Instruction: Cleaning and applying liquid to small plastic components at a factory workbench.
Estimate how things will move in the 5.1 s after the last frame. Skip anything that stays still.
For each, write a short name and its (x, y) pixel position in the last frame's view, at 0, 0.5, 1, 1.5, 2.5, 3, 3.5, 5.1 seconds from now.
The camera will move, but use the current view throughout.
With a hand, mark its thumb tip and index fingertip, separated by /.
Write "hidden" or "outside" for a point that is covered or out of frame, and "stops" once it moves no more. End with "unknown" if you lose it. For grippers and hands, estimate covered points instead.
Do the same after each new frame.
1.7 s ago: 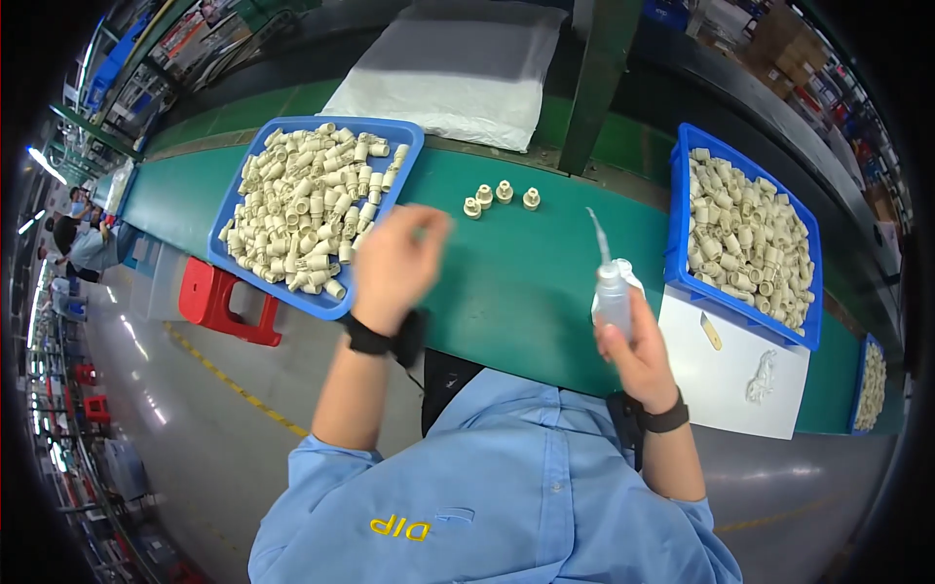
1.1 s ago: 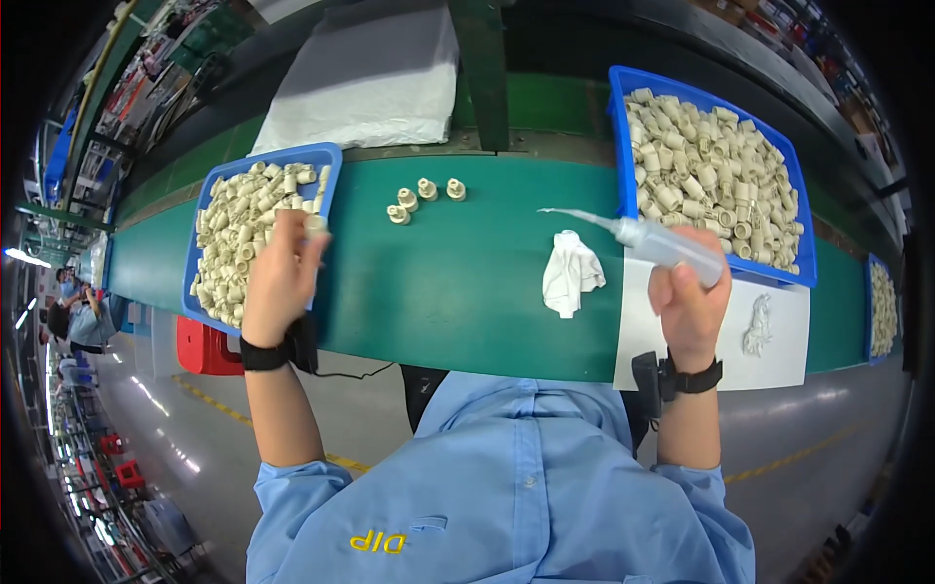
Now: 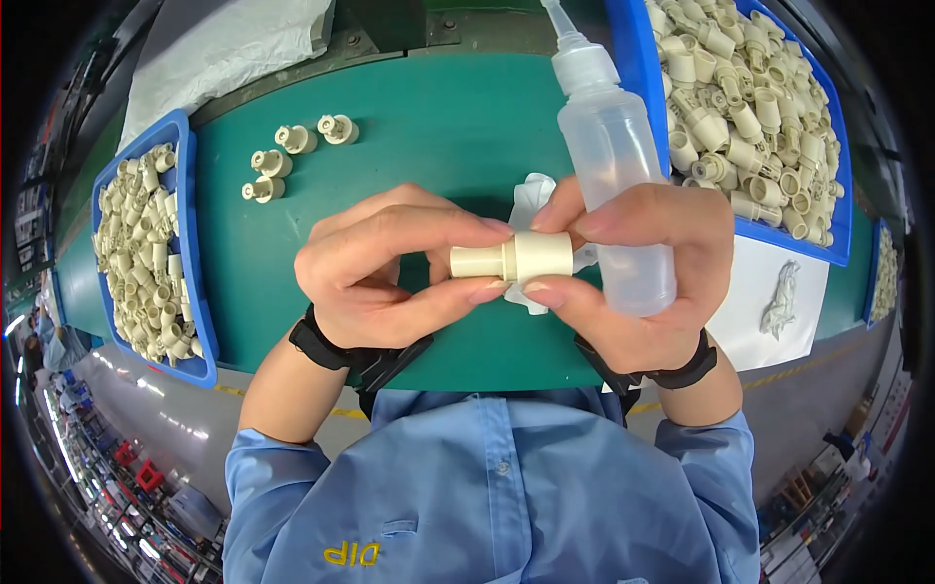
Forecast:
translucent squeeze bottle with long nozzle: (617, 182) (648, 199) (643, 184) (627, 189) (620, 204) (637, 205) (775, 243) (772, 250)
cream plastic socket component: (514, 258) (520, 256) (507, 238) (519, 238) (511, 246) (511, 241) (505, 244) (506, 259)
left hand: (487, 279)/(486, 228) (499, 284)/(482, 230) (488, 271)/(462, 222) (497, 267)/(467, 224) (486, 261)/(475, 226) (478, 255)/(465, 211) (472, 231)/(483, 202) (471, 246)/(479, 209)
right hand: (531, 292)/(615, 210) (543, 284)/(643, 231) (554, 252)/(649, 204) (569, 246)/(644, 214) (555, 265)/(621, 250) (567, 269)/(644, 228) (859, 364)/(792, 173) (852, 288)/(784, 177)

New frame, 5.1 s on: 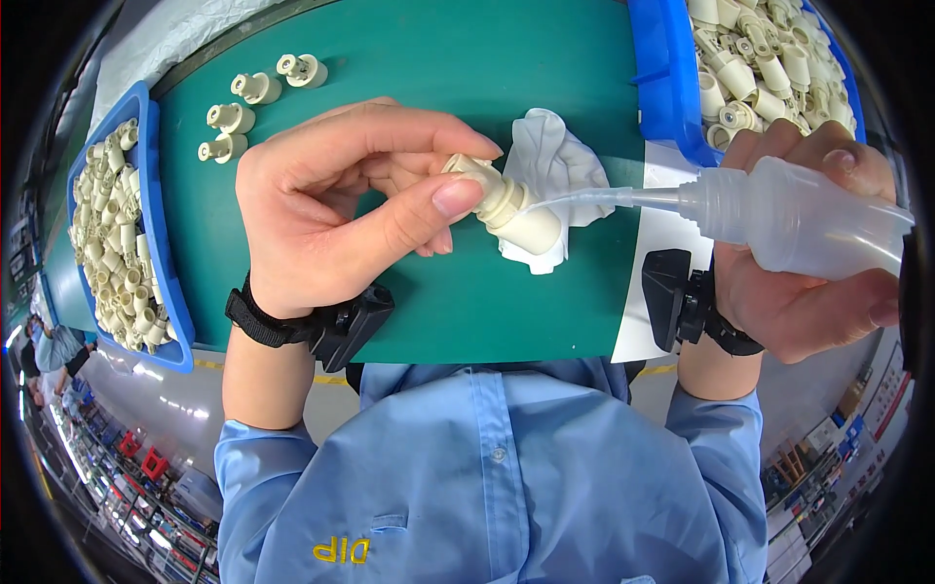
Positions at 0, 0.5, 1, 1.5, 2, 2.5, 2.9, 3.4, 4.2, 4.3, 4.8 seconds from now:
translucent squeeze bottle with long nozzle: (811, 216) (810, 215) (813, 213) (812, 213) (813, 214) (812, 213) (812, 211) (809, 207) (798, 206) stops
cream plastic socket component: (504, 204) (505, 204) (503, 199) (503, 197) (503, 195) (505, 193) (505, 188) stops
right hand: (890, 273)/(825, 137) (888, 274)/(828, 137) (887, 276)/(833, 145) (884, 276)/(830, 143) (883, 278)/(833, 147) (882, 281)/(842, 158) (879, 275)/(840, 154) (879, 277)/(843, 159) (878, 284)/(853, 176) (879, 294)/(857, 186) (878, 290)/(857, 184)

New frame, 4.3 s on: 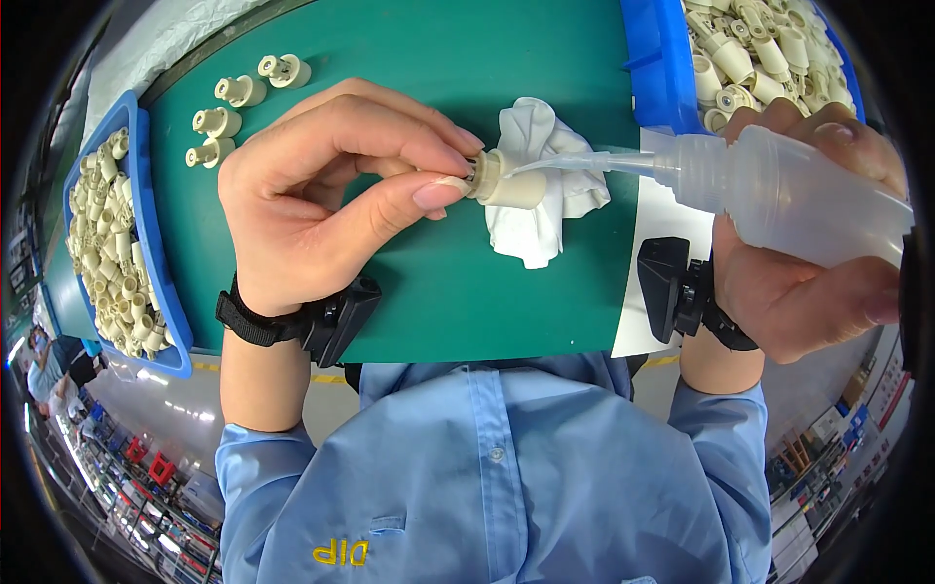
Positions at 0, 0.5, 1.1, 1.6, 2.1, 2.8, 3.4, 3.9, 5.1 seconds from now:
translucent squeeze bottle with long nozzle: (799, 193) (796, 191) (798, 191) (796, 191) (796, 194) (814, 200) hidden (398, 369) (350, 274)
cream plastic socket component: (497, 178) (492, 176) (496, 161) (498, 166) (497, 170) (499, 175) (422, 146) (361, 206) (416, 135)
left hand: (442, 191)/(439, 158) (450, 186)/(442, 124) (439, 190)/(445, 125) (438, 184)/(455, 149) (442, 182)/(448, 151) (443, 186)/(453, 160) (402, 163)/(444, 100) (404, 388)/(368, 302) (380, 288)/(350, 258)
right hand: (886, 285)/(862, 172) (885, 281)/(861, 169) (882, 278)/(865, 175) (882, 281)/(868, 180) (881, 285)/(872, 189) (877, 264)/(863, 157) unknown

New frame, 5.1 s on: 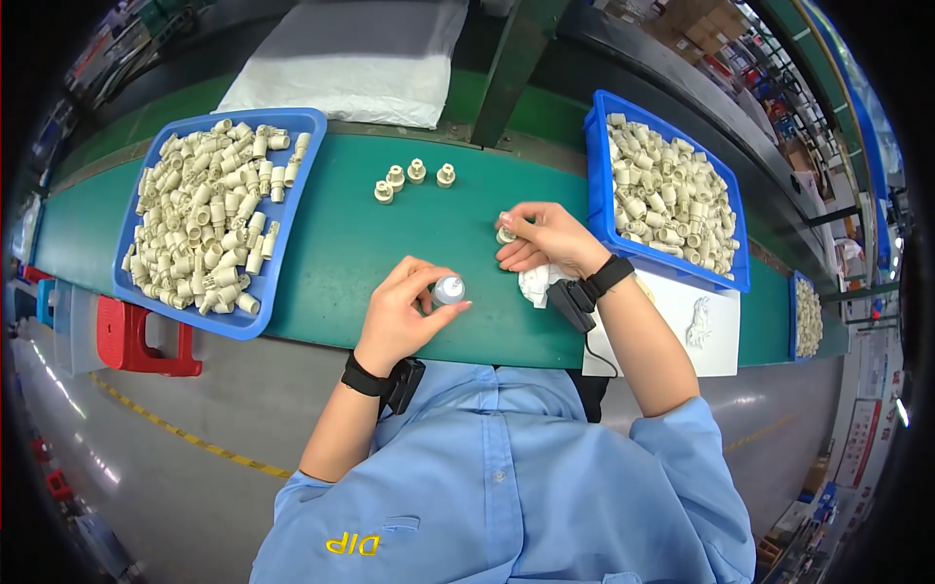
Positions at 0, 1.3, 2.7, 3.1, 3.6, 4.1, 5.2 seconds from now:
translucent squeeze bottle with long nozzle: (447, 292) (625, 225) (648, 202) (657, 199) (656, 205) (771, 294) (669, 239)
cream plastic socket component: (505, 229) (465, 170) stops
cream plastic socket component: hidden hidden (492, 219) (500, 230) (511, 234) (536, 236) (550, 238)
left hand: (461, 305)/(453, 281) (254, 212)/(240, 213) (481, 211)/(481, 203) (496, 217)/(494, 209) (504, 225)/(501, 212) (525, 230)/(527, 207) (542, 232)/(539, 217)
right hand: (505, 214)/(506, 230) (609, 252)/(618, 210) (651, 199)/(628, 184) (662, 199)/(635, 182) (675, 207)/(629, 189) (741, 336)/(764, 256) (704, 251)/(663, 204)

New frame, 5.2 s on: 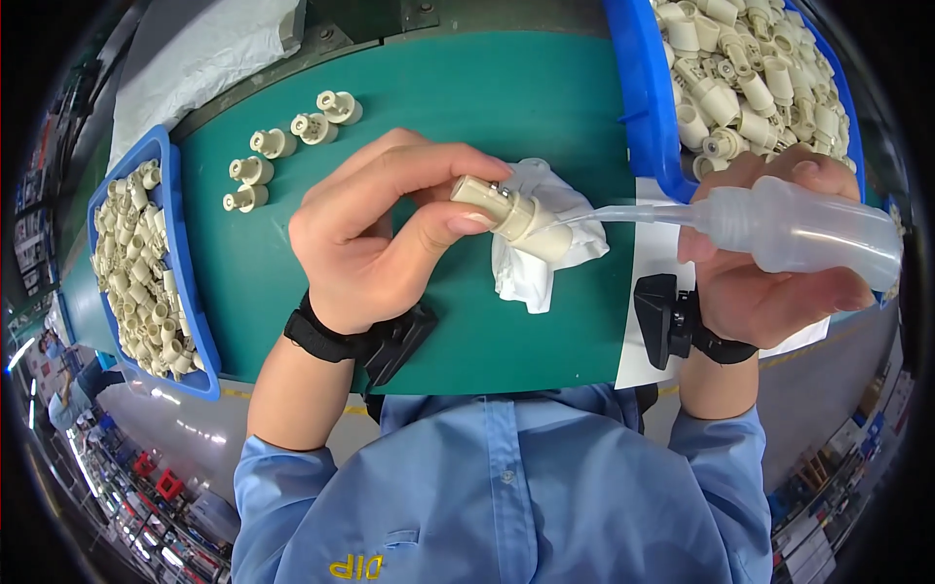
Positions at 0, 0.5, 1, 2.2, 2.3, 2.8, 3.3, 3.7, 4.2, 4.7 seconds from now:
translucent squeeze bottle with long nozzle: (801, 228) (795, 239) (789, 245) (777, 253) (777, 251) (778, 251) (780, 252) (782, 252) (786, 251) (786, 246)
cream plastic socket component: (514, 218) hidden hidden (509, 203) (509, 203) (509, 201) (508, 198) stops
right hand: (866, 310)/(786, 124) (850, 351)/(797, 125) (835, 361)/(800, 128) (797, 402)/(779, 169) (798, 396)/(776, 163) (810, 369)/(795, 135) (810, 367)/(800, 150) (809, 368)/(806, 161) (809, 368)/(810, 173) (812, 357)/(812, 178)

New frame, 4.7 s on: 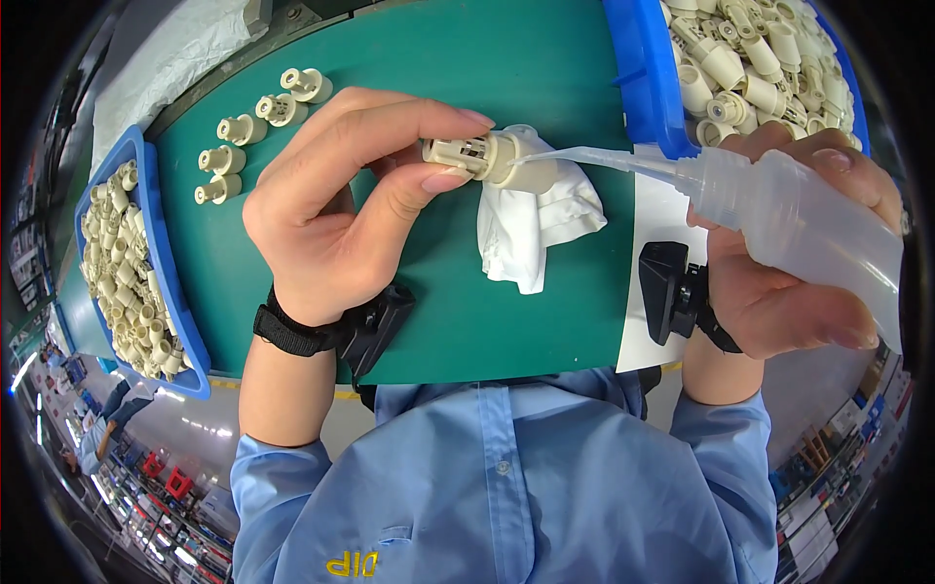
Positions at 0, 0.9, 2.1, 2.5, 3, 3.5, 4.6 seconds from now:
translucent squeeze bottle with long nozzle: (806, 225) (803, 218) (779, 177) (827, 220) (810, 221) (807, 239) (809, 234)
cream plastic socket component: (494, 159) (501, 152) (505, 161) (525, 162) (507, 162) (500, 160) (507, 173)
left hand: (452, 172)/(446, 116) (445, 175)/(453, 137) (486, 164)/(486, 122) (486, 160)/(494, 123) (454, 164)/(457, 125) (447, 163)/(445, 120) (444, 166)/(442, 142)
right hand: (835, 353)/(830, 152) (838, 354)/(843, 183) (832, 211)/(778, 117) (864, 274)/(825, 152) (819, 330)/(812, 119) (831, 359)/(809, 125) (807, 387)/(825, 135)

